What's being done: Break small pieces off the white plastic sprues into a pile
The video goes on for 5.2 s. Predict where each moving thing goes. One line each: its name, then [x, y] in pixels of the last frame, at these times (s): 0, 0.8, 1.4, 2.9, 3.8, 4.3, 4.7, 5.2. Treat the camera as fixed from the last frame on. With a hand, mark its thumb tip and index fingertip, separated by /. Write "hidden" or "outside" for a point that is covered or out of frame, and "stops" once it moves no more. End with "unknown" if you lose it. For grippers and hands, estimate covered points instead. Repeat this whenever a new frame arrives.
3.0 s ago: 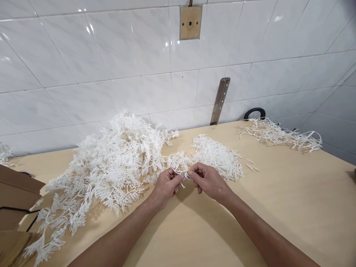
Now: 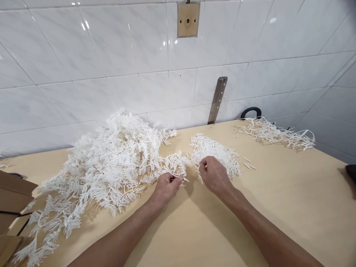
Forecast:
right hand: [203, 165]/[202, 168] [186, 173]/[185, 175] [187, 174]/[184, 177] [185, 177]/[188, 183] [208, 160]/[210, 164] [193, 168]/[195, 172] [184, 177]/[184, 178] [185, 179]/[185, 184]

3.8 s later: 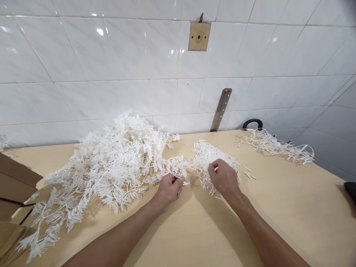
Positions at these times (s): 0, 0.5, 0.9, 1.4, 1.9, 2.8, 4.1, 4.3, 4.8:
right hand: [210, 166]/[211, 170] [195, 172]/[197, 176] [186, 180]/[186, 181] [187, 183]/[187, 187] [185, 181]/[184, 186] [188, 186]/[188, 189] [185, 181]/[182, 181] [185, 180]/[183, 182] [194, 175]/[194, 178]

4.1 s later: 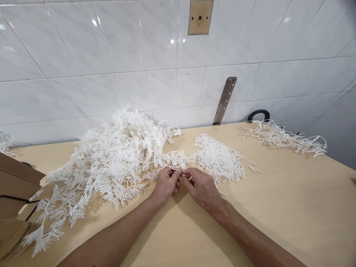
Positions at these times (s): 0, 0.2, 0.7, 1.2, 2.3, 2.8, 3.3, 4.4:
white branched plastic sprue: [177, 160] [177, 160] [176, 162] [177, 162] [184, 161] [187, 164] [191, 161] [204, 171]
left hand: [184, 168]/[179, 178] [184, 168]/[179, 177] [184, 170]/[182, 177] [185, 173]/[182, 178] [189, 188]/[196, 186] [187, 184]/[194, 184] [188, 185]/[194, 183] unknown
right hand: [186, 176]/[183, 176] [187, 175]/[184, 178] [196, 170]/[196, 173] [220, 155]/[221, 153] [197, 162]/[198, 168] [200, 159]/[200, 164] [205, 157]/[203, 156] [217, 152]/[214, 149]

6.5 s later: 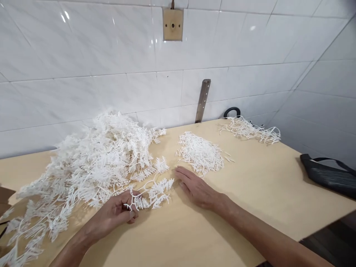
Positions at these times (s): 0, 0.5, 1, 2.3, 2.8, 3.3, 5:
white branched plastic sprue: [154, 189] [161, 187] [168, 184] [172, 178] [180, 169] [177, 169] [178, 182]
left hand: [136, 213]/[135, 216] [149, 214]/[148, 213] [159, 211]/[160, 211] [145, 197]/[141, 186] [173, 170]/[181, 164] [176, 163]/[177, 167] [181, 160]/[177, 163]
right hand: [183, 181]/[174, 173] [189, 160]/[185, 158] [168, 163]/[171, 158] [186, 161]/[193, 167] [187, 160]/[192, 167] [186, 164]/[185, 163] [188, 165]/[186, 162]

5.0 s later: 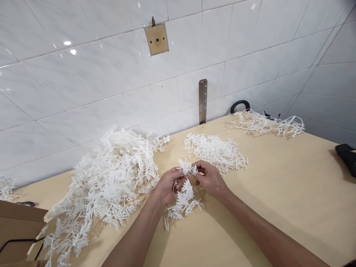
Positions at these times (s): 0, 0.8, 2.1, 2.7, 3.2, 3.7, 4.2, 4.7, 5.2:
white branched plastic sprue: [184, 194] [183, 194] [182, 199] [182, 201] [182, 202] [183, 203] [184, 205] [187, 206] [188, 206]
left hand: [184, 171]/[182, 174] [187, 174]/[178, 173] [183, 169]/[178, 173] [182, 170]/[182, 174] [183, 180]/[187, 175] [187, 177]/[188, 178] [182, 178]/[186, 176] [182, 178]/[186, 175] [186, 177]/[189, 176]
right hand: [193, 174]/[191, 171] [191, 176]/[189, 173] [188, 179]/[187, 178] [188, 176]/[187, 174] [190, 171]/[192, 169] [189, 173]/[191, 170] [190, 176]/[189, 176] [192, 177]/[192, 180] [192, 178]/[188, 176]

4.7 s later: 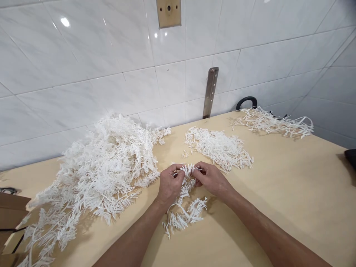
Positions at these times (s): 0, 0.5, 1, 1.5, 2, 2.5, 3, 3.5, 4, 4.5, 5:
left hand: [183, 172]/[187, 170] [187, 171]/[190, 171] [179, 170]/[184, 170] [182, 171]/[188, 170] [181, 175]/[186, 179] [183, 174]/[189, 175] [183, 172]/[188, 173] [183, 176]/[190, 174] [183, 177]/[187, 180] stops
right hand: [193, 173]/[193, 175] [193, 173]/[189, 171] [195, 165]/[195, 170] [192, 166]/[193, 174] [195, 169]/[195, 173] [207, 158]/[207, 159] [191, 169]/[192, 177] [194, 171]/[192, 172] [195, 171]/[194, 174] [207, 162]/[206, 166] [195, 166]/[194, 170]

